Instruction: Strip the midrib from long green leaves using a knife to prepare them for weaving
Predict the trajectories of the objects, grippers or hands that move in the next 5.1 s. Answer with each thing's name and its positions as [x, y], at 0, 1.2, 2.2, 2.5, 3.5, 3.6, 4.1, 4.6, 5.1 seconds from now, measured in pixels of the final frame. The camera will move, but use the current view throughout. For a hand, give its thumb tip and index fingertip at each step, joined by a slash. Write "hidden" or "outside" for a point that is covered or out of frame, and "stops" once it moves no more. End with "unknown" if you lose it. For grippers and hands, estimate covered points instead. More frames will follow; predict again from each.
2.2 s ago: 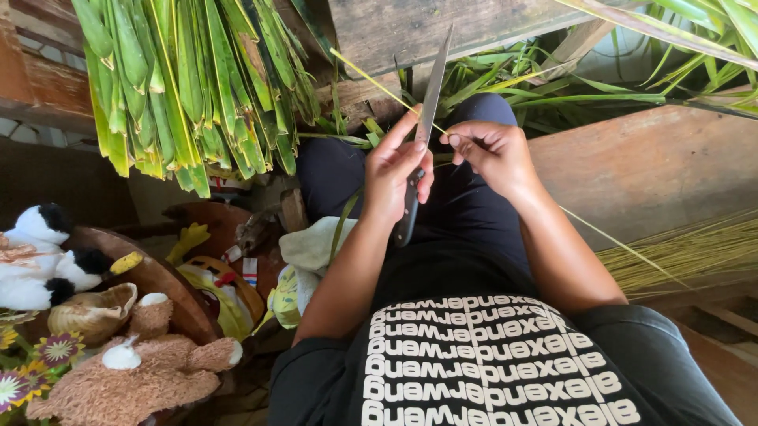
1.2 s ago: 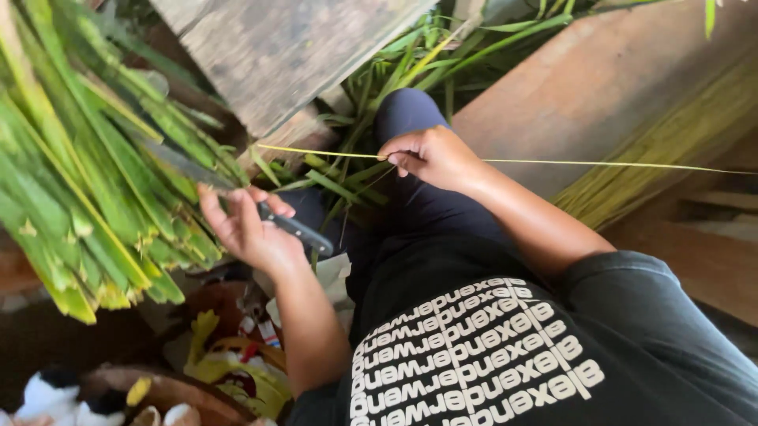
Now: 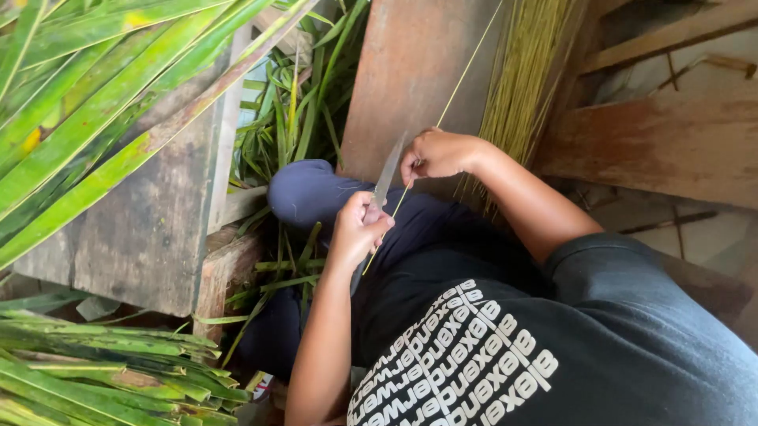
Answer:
black-handled knife: [375, 211] [453, 140] [399, 139] [342, 175] [194, 245] [184, 262] [209, 284] [184, 287] [167, 295]
thin yellow leaf midrib: [436, 130] [500, 95] hidden hidden hidden hidden hidden hidden hidden
left hand: [388, 223]/[381, 206] [469, 155]/[460, 134] [405, 153]/[404, 149] [347, 183]/[350, 193] [208, 277]/[202, 255] [195, 286]/[198, 275] [215, 295]/[218, 281] [201, 300]/[190, 280] [202, 306]/[160, 292]
right hand: [412, 177]/[409, 187] [507, 88]/[500, 79] [405, 118]/[408, 133] [347, 158]/[352, 170] [169, 219]/[185, 228] [173, 233]/[181, 245] [247, 273]/[252, 266] [197, 256]/[186, 248] [153, 262]/[122, 239]

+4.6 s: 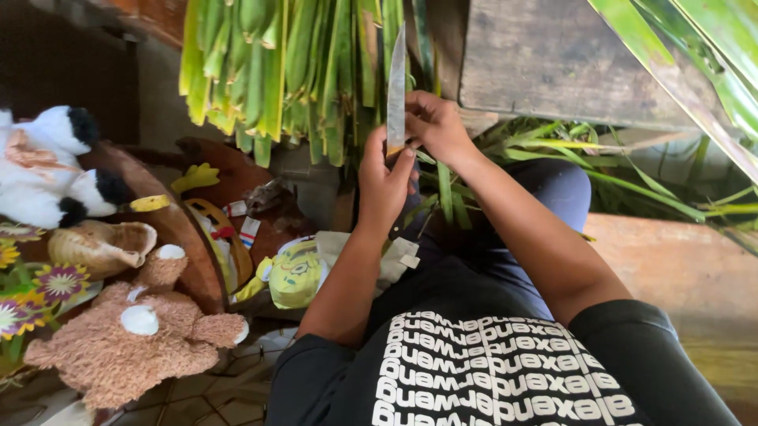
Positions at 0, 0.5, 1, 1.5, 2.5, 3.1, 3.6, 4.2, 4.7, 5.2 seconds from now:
black-handled knife: [396, 130] [368, 126] [346, 127] [331, 129] [304, 111] [270, 136] [286, 132] [369, 109] [471, 118] [485, 125]
long green palm leaf: hidden hidden hidden hidden [297, 72] [315, 67] [318, 68] [373, 69] [444, 18] [433, 26]
left hand: [408, 149]/[396, 129] [387, 155]/[362, 119] [371, 148]/[342, 123] [356, 140]/[334, 126] [326, 107]/[321, 112] [290, 137]/[284, 143] [308, 138]/[298, 141] [373, 116]/[373, 112] [474, 112]/[476, 111] [488, 117]/[483, 103]
right hand: [403, 116]/[396, 103] [373, 94]/[372, 58] [353, 97]/[356, 21] [356, 76]/[347, 58] [328, 134]/[315, 89] [361, 113]/[348, 100] [358, 114]/[346, 105] [397, 98]/[387, 94] [498, 101]/[492, 97] [498, 119]/[493, 119]

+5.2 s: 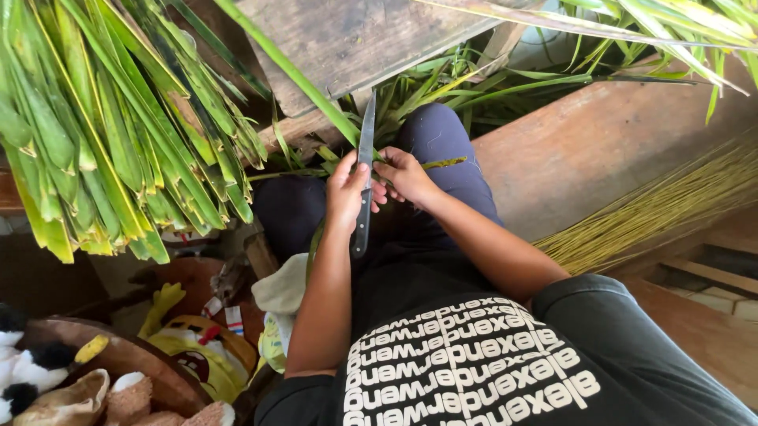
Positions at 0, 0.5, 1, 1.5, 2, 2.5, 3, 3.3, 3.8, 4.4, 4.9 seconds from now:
black-handled knife: [365, 172] [358, 182] [361, 180] [361, 179] [356, 176] [355, 177] [356, 179] [357, 175] [342, 169] [352, 175] [342, 169]
long green palm leaf: [302, 83] [288, 96] [304, 99] [303, 104] [317, 115] [312, 113] [305, 109] [313, 109] [311, 122] [321, 125] [321, 129]
left hand: [364, 165]/[361, 151] [359, 173]/[354, 157] [362, 175]/[359, 154] [362, 179]/[357, 154] [354, 179]/[351, 156] [352, 181]/[350, 157] [350, 181]/[351, 156] [358, 177]/[352, 154] [341, 168]/[332, 150] [353, 175]/[343, 154] [342, 166]/[330, 147]
right hand: [376, 166]/[373, 166] [367, 175]/[365, 177] [370, 173]/[368, 176] [367, 170]/[366, 172] [363, 163]/[363, 169] [363, 160]/[366, 164] [368, 162]/[368, 166] [373, 165]/[372, 167] [369, 182]/[365, 178] [362, 169]/[359, 163] [376, 181]/[370, 177]

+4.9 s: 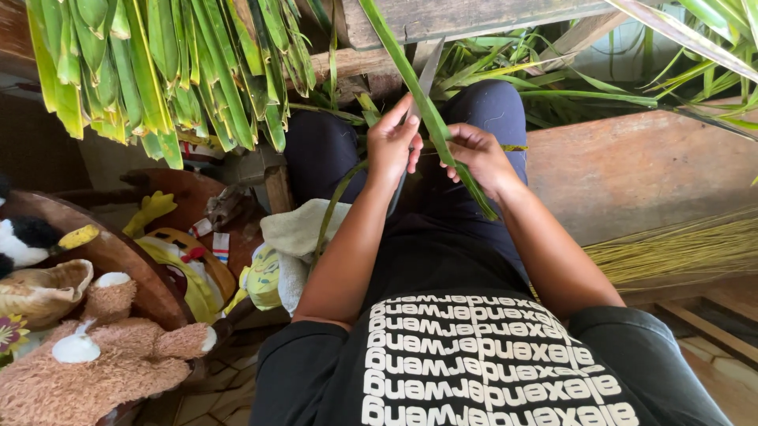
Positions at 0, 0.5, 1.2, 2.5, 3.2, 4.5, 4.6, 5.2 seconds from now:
black-handled knife: [412, 122] [419, 125] [429, 124] [433, 127] [430, 122] [449, 126] [447, 124] [437, 124]
long green palm leaf: [406, 71] [414, 72] [428, 76] [416, 78] [416, 81] [433, 79] [434, 80] [431, 92]
left hand: [415, 118]/[407, 95] [424, 122]/[418, 101] [434, 119]/[427, 96] [436, 124]/[428, 104] [433, 123]/[424, 101] [450, 130]/[442, 108] [448, 130]/[441, 107] [439, 127]/[430, 104]
right hand: [445, 145]/[439, 138] [440, 128]/[434, 117] [444, 117]/[440, 107] [457, 139]/[453, 128] [460, 139]/[456, 128] [459, 120]/[456, 112] [458, 120]/[454, 113] [464, 138]/[462, 129]

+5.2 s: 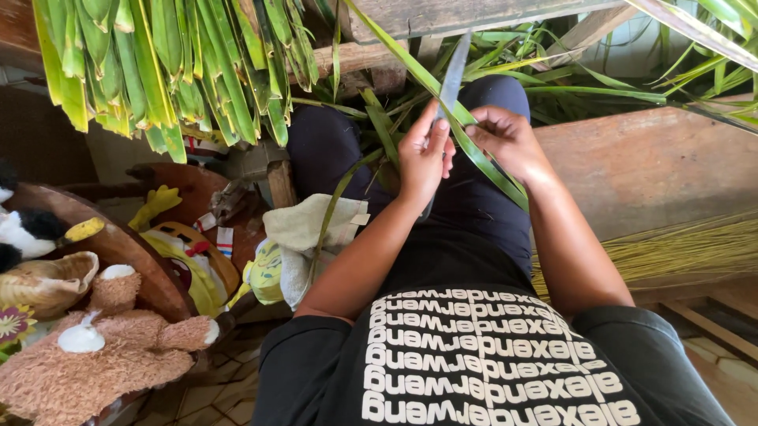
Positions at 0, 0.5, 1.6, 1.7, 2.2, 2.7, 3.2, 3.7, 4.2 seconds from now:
black-handled knife: [442, 121] [442, 120] [440, 116] [450, 119] [421, 107] [432, 111] [418, 107] [439, 117] [446, 119]
long green palm leaf: [436, 89] [437, 88] [442, 90] [445, 88] [453, 109] [455, 101] [465, 120] [477, 118] [478, 124]
left hand: [444, 124]/[435, 100] [445, 125]/[437, 100] [441, 118]/[431, 94] [451, 124]/[443, 97] [424, 108]/[411, 83] [434, 115]/[422, 91] [419, 111]/[405, 85] [441, 122]/[432, 92] [446, 126]/[443, 88]
right hand: [469, 135]/[467, 127] [472, 135]/[468, 128] [471, 124]/[467, 115] [469, 114]/[463, 108] [482, 134]/[476, 132] [462, 99]/[454, 104] [476, 126]/[470, 124] [453, 106]/[448, 100] [453, 105]/[451, 106]

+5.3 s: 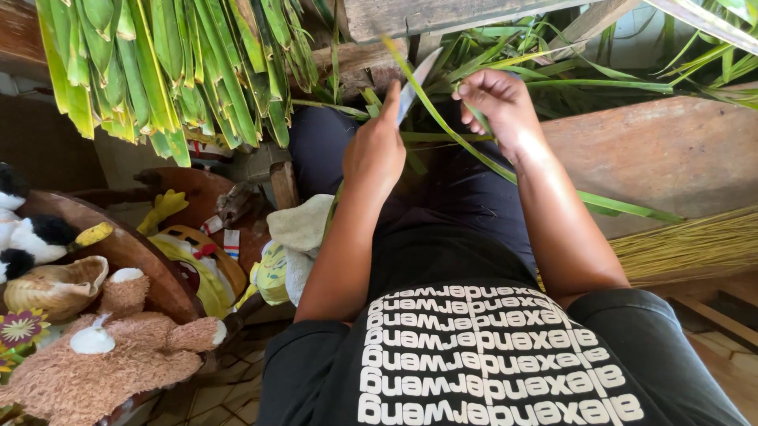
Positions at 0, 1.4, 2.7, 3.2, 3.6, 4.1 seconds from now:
black-handled knife: [393, 121] [419, 113] [426, 114] [449, 129] [448, 124] [439, 122]
long green palm leaf: [474, 116] [463, 113] [435, 97] [456, 88] [443, 88] [413, 87]
left hand: [389, 135]/[390, 81] [418, 114]/[427, 96] [423, 115]/[428, 83] [446, 134]/[450, 89] [444, 127]/[447, 86] [438, 124]/[437, 89]
right hand: [462, 89]/[459, 96] [491, 78]/[495, 63] [466, 123]/[465, 133] [466, 105]/[467, 118] [467, 98]/[465, 107] [456, 112]/[454, 111]

